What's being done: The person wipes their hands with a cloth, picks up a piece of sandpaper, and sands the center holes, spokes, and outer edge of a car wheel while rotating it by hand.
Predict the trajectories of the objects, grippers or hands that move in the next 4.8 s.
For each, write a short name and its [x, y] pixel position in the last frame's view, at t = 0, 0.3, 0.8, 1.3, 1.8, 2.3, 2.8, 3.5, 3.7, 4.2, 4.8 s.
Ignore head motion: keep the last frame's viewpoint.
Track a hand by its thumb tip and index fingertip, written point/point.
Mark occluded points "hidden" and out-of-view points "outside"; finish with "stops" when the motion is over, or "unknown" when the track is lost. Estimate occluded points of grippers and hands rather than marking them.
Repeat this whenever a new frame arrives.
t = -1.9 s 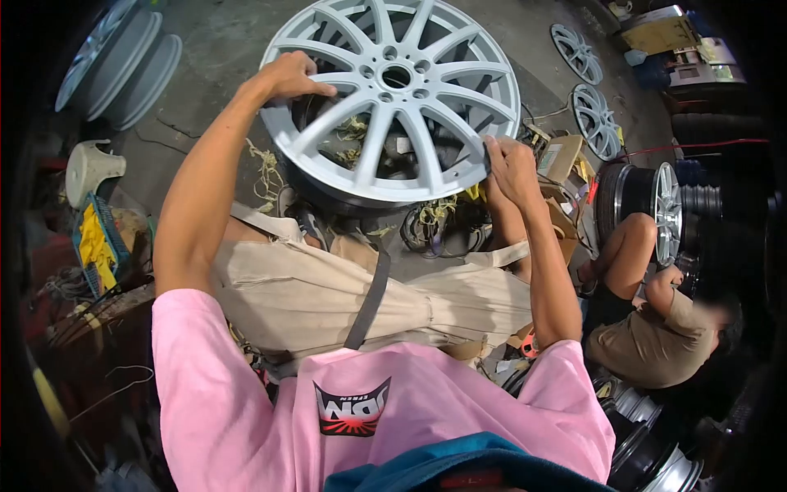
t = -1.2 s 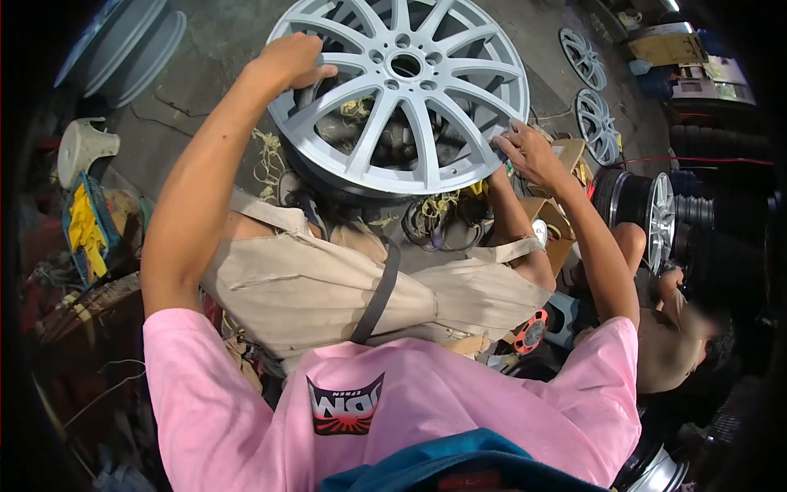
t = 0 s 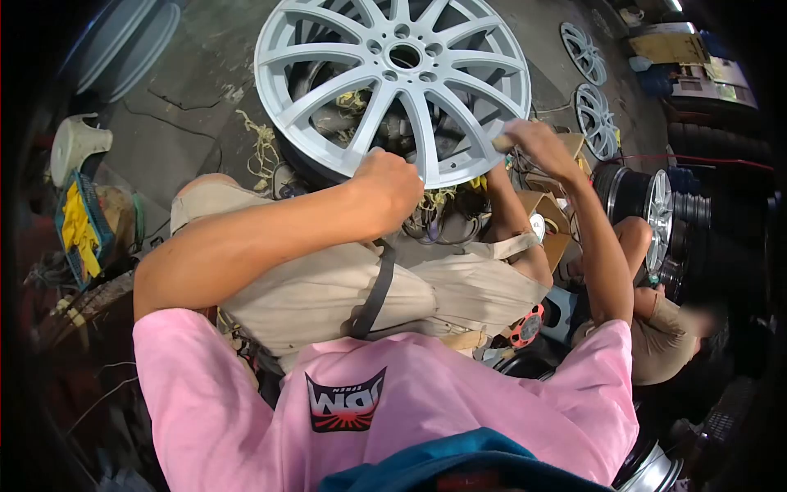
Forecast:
small gray sandpaper piece: [503, 143] [551, 120] [483, 83] [457, 76] [456, 78] [533, 108] [507, 48] [516, 124] [500, 136] [528, 134] [531, 99]
left hand: [396, 220]/[384, 200] [420, 225]/[406, 198] [421, 217]/[412, 193] [408, 200]/[399, 176] [407, 200]/[396, 178] [410, 195]/[397, 174] [439, 175]/[423, 157] [459, 118]/[465, 113] [455, 109]/[458, 105] [452, 95]/[458, 87] [369, 58]/[359, 41]
right hand: [517, 126]/[514, 134] [560, 114]/[549, 124] [482, 96]/[493, 84] [460, 88]/[472, 79] [460, 89]/[468, 77] [528, 115]/[548, 108] [507, 53]/[514, 47] [512, 131]/[516, 126] [502, 135]/[508, 142] [527, 143]/[526, 131] [527, 101]/[526, 95]

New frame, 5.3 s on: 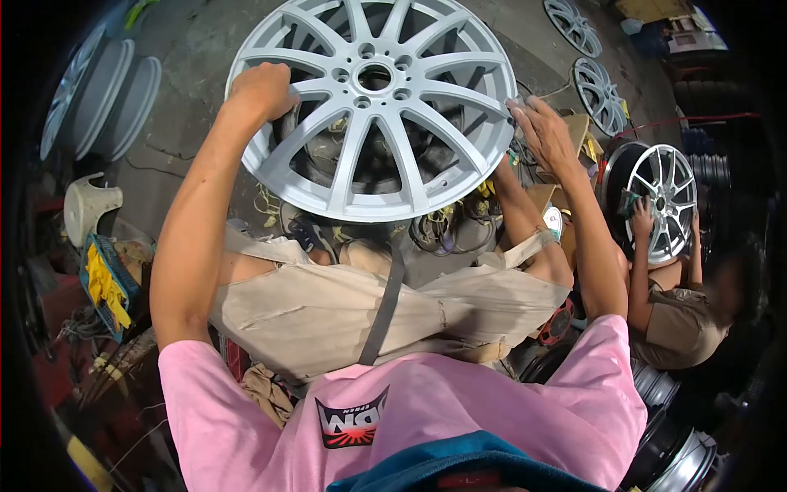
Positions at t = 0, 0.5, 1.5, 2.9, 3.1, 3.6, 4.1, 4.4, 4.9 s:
light gray ten-spoke car wheel: [374, 91] [372, 91] [373, 89] [371, 93] [371, 93] [378, 103] [377, 116] stops
small gray sandpaper piece: [516, 105] [499, 82] [508, 57] [459, 45] [458, 43] [493, 86] [527, 138] [524, 104] [520, 134]
left hand: [294, 100]/[277, 91] [304, 98]/[282, 92] [299, 97]/[275, 94] [240, 129]/[231, 146] [258, 137]/[257, 156] [263, 52]/[244, 59] [268, 52]/[250, 51] [307, 49]/[296, 48] [314, 58]/[291, 77]
right hand: [516, 110]/[512, 102] [500, 89]/[501, 87] [504, 61]/[501, 53] [455, 51]/[458, 52] [453, 44]/[461, 53] [465, 129]/[466, 137] [523, 144]/[520, 133] [516, 113]/[514, 103] [518, 140]/[513, 128]

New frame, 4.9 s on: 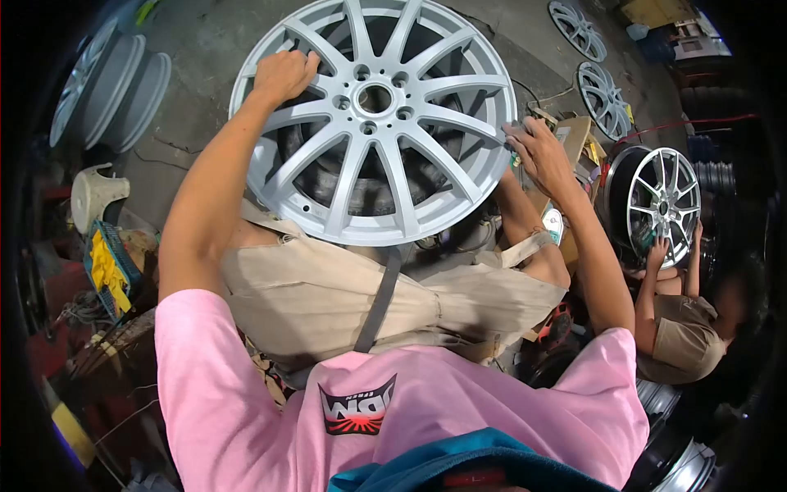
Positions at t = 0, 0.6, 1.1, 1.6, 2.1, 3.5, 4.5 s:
small gray sandpaper piece: [515, 129] [498, 99] [505, 105] [505, 96] [502, 110] [460, 108] [513, 143]
left hand: [317, 55]/[295, 73] [315, 56]/[296, 70] [320, 57]/[295, 72] [318, 56]/[294, 71] [315, 58]/[296, 70] [247, 139]/[240, 152] [278, 43]/[265, 39]
right hand: [513, 134]/[509, 123] [500, 110]/[503, 108] [511, 116]/[504, 108] [513, 112]/[499, 95] [495, 116]/[496, 112] [461, 109]/[465, 112] [508, 144]/[509, 134]

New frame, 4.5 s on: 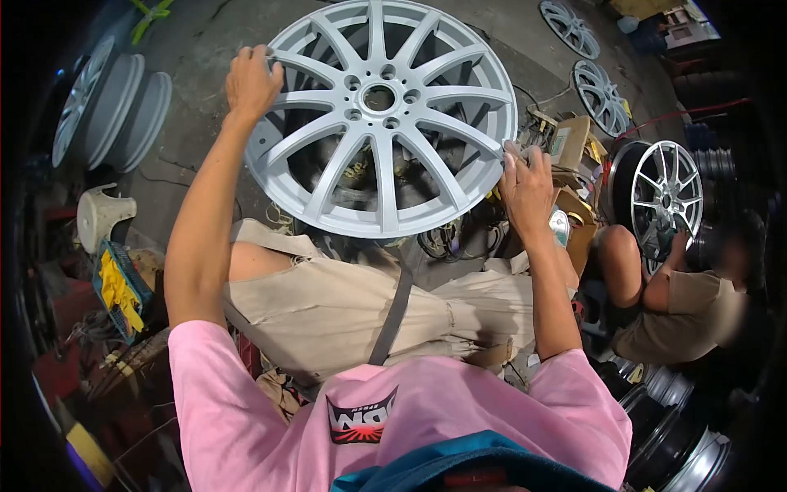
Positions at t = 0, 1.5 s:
small gray sandpaper piece: [516, 150] [505, 130]
left hand: [280, 61]/[267, 57] [318, 96]/[297, 96]
right hand: [512, 152]/[512, 142] [503, 126]/[504, 130]

